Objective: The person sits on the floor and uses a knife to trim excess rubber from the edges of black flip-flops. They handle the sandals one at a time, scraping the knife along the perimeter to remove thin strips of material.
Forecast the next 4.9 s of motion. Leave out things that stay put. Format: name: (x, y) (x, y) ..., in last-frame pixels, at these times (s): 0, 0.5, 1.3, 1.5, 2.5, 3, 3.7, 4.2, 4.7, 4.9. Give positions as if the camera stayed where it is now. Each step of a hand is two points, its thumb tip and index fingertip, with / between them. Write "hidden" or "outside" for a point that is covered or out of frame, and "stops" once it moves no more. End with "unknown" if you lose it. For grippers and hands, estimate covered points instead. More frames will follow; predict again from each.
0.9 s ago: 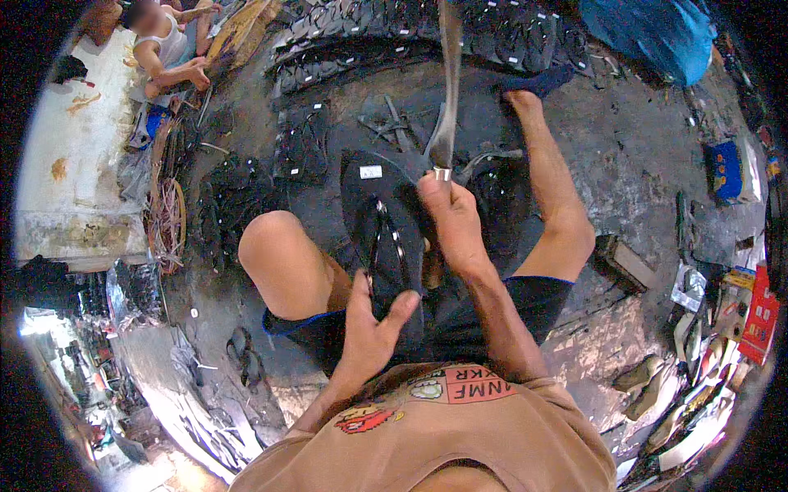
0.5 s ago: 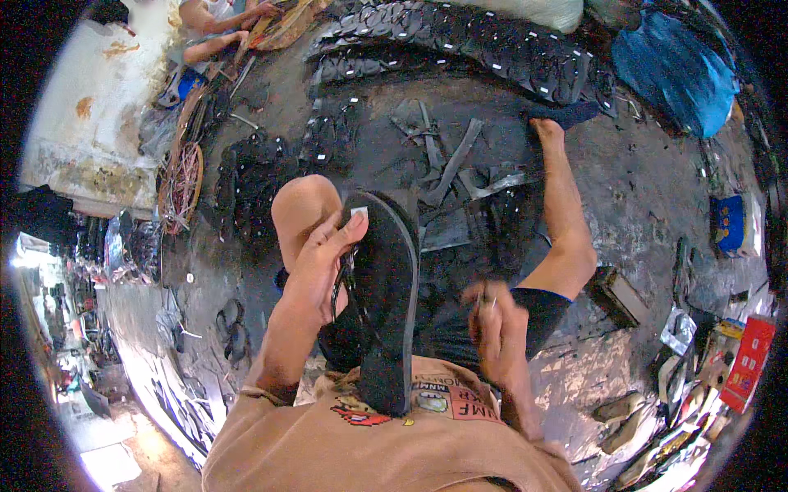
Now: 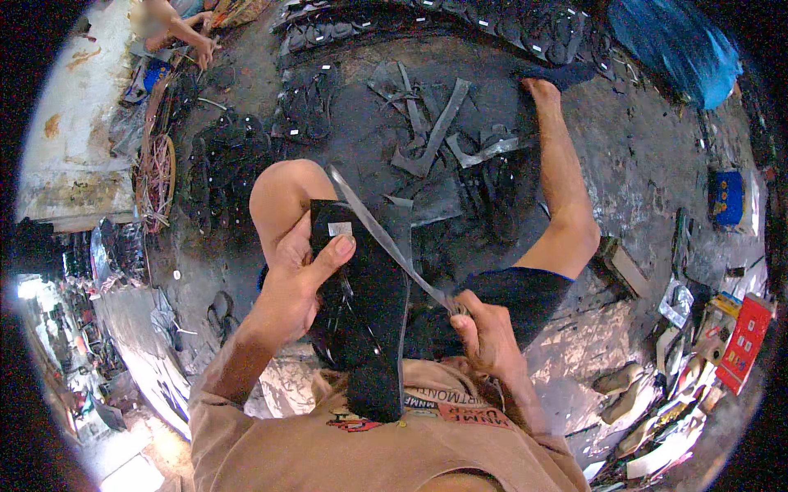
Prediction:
long knife: (412, 273) (322, 178) (456, 277) (458, 257) (396, 265) (388, 202) (638, 283) (559, 226) (410, 282) (382, 214)
black flip-flop with rectangular label: (363, 305) (374, 301) (350, 181) (348, 186) (336, 227) (360, 230) hidden hidden (207, 189) (207, 189)
black flip-flop with round sticker: (499, 203) (499, 203) (499, 203) (499, 203) (499, 203) (499, 203) (483, 199) (465, 208) (367, 194) (372, 194)
left hand: (353, 236)/(355, 218) (378, 241)/(378, 217) (383, 192)/(383, 182) (394, 210)/(390, 202) (353, 288)/(354, 260) (365, 300)/(368, 266) (516, 215)/(474, 190) (446, 218)/(443, 210) (361, 214)/(361, 202) (367, 215)/(374, 209)
right hand: (454, 319)/(457, 306) (393, 198)/(384, 173) (467, 338)/(471, 323) (478, 310)/(484, 303) (443, 315)/(448, 310) (414, 218)/(411, 220) (632, 295)/(611, 285) (550, 263)/(531, 255) (441, 337)/(448, 325) (421, 275)/(432, 265)

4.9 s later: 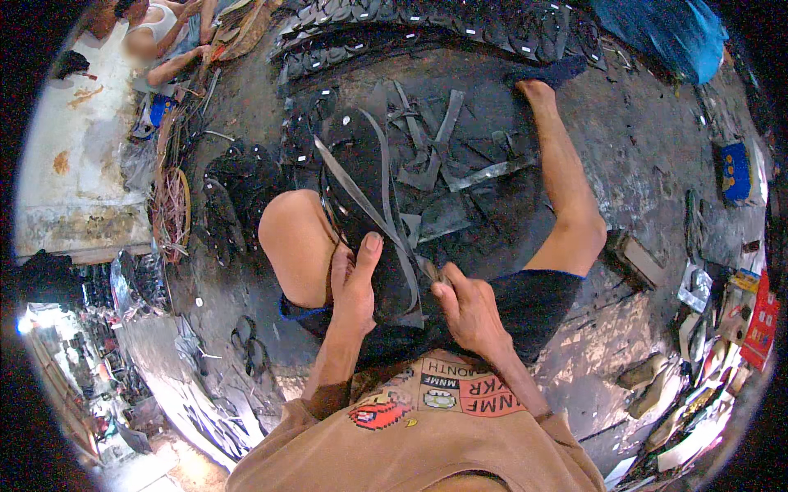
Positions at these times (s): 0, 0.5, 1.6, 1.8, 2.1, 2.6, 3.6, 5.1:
long knife: (388, 231) (414, 122) (429, 296) (370, 222) (331, 217) (546, 168) (421, 281) (438, 309)
black flip-flop with round sticker: (367, 215) (372, 204) (378, 318) (380, 314) (376, 305) (335, 172) (359, 238) (370, 324)
left hand: (371, 233)/(378, 227) (368, 237)/(373, 236) (362, 263)/(367, 246) (378, 265)/(375, 248) (379, 260)/(377, 242) (355, 190)/(355, 176) (379, 277)/(380, 261) (340, 237)/(358, 221)
right hand: (431, 286)/(441, 275) (441, 156)/(436, 180) (468, 344)/(475, 337) (441, 280)/(447, 267) (397, 218)/(403, 208) (527, 235)/(508, 223) (441, 281)/(441, 281) (479, 357)/(479, 354)

